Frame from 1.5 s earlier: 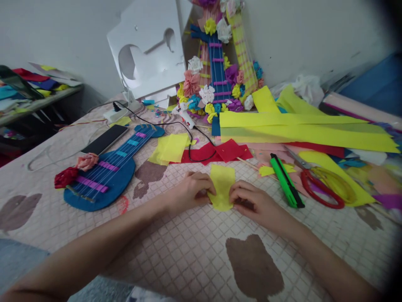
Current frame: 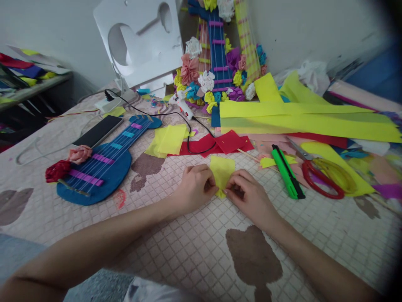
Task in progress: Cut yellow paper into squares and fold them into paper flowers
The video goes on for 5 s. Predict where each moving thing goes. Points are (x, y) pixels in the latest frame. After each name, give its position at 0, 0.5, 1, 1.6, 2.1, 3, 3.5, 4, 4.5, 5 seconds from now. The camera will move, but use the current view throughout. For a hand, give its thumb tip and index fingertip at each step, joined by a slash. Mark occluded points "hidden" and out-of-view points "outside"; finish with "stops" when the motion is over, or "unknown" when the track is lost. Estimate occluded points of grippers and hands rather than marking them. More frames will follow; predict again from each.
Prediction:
left hand: (214, 187)/(213, 188) (215, 187)/(213, 188) (215, 188)/(216, 187) (220, 208)/(216, 188) (208, 185)/(212, 183) (218, 195)/(224, 189) (219, 196)/(225, 184) (221, 197)/(224, 183) (209, 190)/(213, 183) (216, 189)/(211, 177)
right hand: (229, 190)/(228, 191) (229, 190)/(229, 192) (228, 190)/(226, 192) (227, 201)/(226, 192) (221, 194)/(224, 190) (240, 187)/(235, 184) (229, 189)/(230, 186) (224, 190)/(228, 186) (223, 189)/(228, 185) (237, 183)/(235, 181)

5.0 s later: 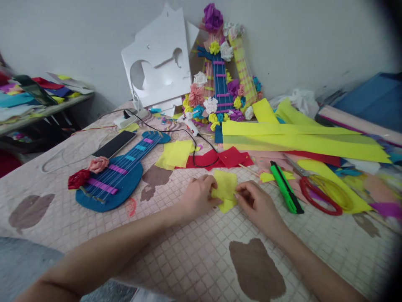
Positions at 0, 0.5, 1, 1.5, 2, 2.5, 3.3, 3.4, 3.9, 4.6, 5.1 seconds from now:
small folded yellow paper piece: (225, 190) (224, 190) (228, 178) (229, 202) (230, 204) (227, 205) (228, 197) (230, 198) (232, 192) (234, 198) (234, 194)
left hand: (220, 201)/(215, 189) (216, 203)/(215, 190) (220, 194)/(215, 181) (216, 189)/(209, 197) (216, 197)/(215, 188) (213, 189)/(209, 181) (220, 210)/(221, 191) (225, 229)/(228, 202) (223, 210)/(226, 211) (224, 208)/(225, 210) (225, 206)/(226, 208)
right hand: (239, 195)/(237, 193) (230, 179)/(227, 175) (235, 175)/(236, 174) (238, 193)/(244, 198) (238, 194)/(240, 188) (237, 200)/(236, 206) (246, 201)/(237, 199) (245, 204)/(237, 199) (244, 212)/(239, 208) (250, 215)/(242, 213) (249, 210)/(245, 214)

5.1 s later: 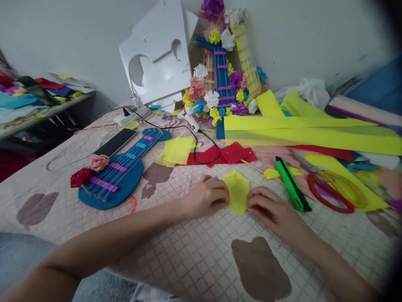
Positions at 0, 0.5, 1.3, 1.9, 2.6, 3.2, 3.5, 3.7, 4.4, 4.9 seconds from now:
left hand: (227, 203)/(228, 206) (232, 204)/(233, 205) (235, 199)/(235, 200) (235, 199)/(235, 200) (238, 201)/(237, 201) (235, 201)/(234, 200) stops
right hand: (252, 208)/(248, 212) (254, 209)/(252, 212) (250, 205)/(251, 209) (250, 205)/(250, 208) (249, 205)/(246, 206) stops

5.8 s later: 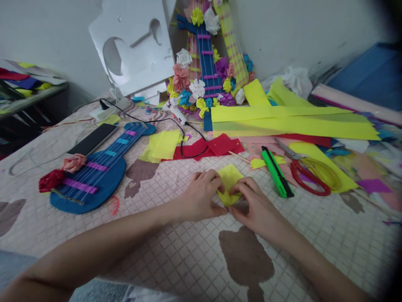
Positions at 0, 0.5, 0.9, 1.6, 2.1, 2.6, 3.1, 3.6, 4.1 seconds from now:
left hand: (226, 211)/(224, 194) (219, 200)/(223, 194) (219, 201)/(220, 201) (222, 196)/(220, 194) (218, 203)/(221, 204) (222, 195)/(220, 195) stops
right hand: (234, 205)/(232, 197) (238, 203)/(235, 198) (239, 204)/(238, 208) (235, 197)/(234, 199) (240, 209)/(238, 212) (236, 200)/(237, 202) stops

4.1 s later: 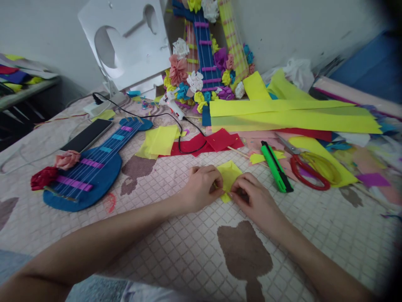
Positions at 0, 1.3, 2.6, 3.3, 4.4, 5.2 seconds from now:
small folded yellow paper piece: (228, 179) (228, 181) (231, 180) (221, 177) (218, 176) (218, 174)
left hand: (221, 191)/(219, 188) (223, 211)/(222, 192) (223, 201)/(227, 196) (208, 184)/(213, 182) (203, 178)/(206, 175) (209, 183)/(212, 183)
right hand: (235, 193)/(234, 195) (231, 202)/(230, 195) (246, 189)/(242, 187) (237, 188)/(235, 188) (233, 192)/(225, 189) (229, 190)/(224, 189)

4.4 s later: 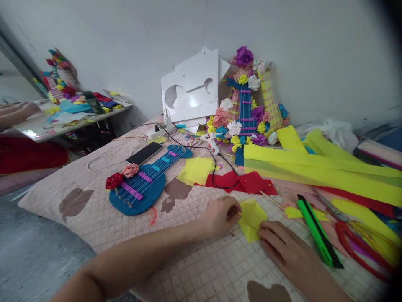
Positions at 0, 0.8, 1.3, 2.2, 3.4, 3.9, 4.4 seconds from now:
left hand: (236, 217)/(240, 214) (243, 224)/(246, 225) (266, 241)/(260, 239) (261, 240)/(268, 242) (246, 223)/(240, 226) (253, 237)/(254, 231) (256, 235)/(253, 237)
right hand: (267, 243)/(257, 237) (264, 239)/(257, 236) (258, 236)/(261, 249) (262, 237)/(263, 252) (285, 282)/(276, 286) outside/(234, 295) (330, 285)/(304, 279)

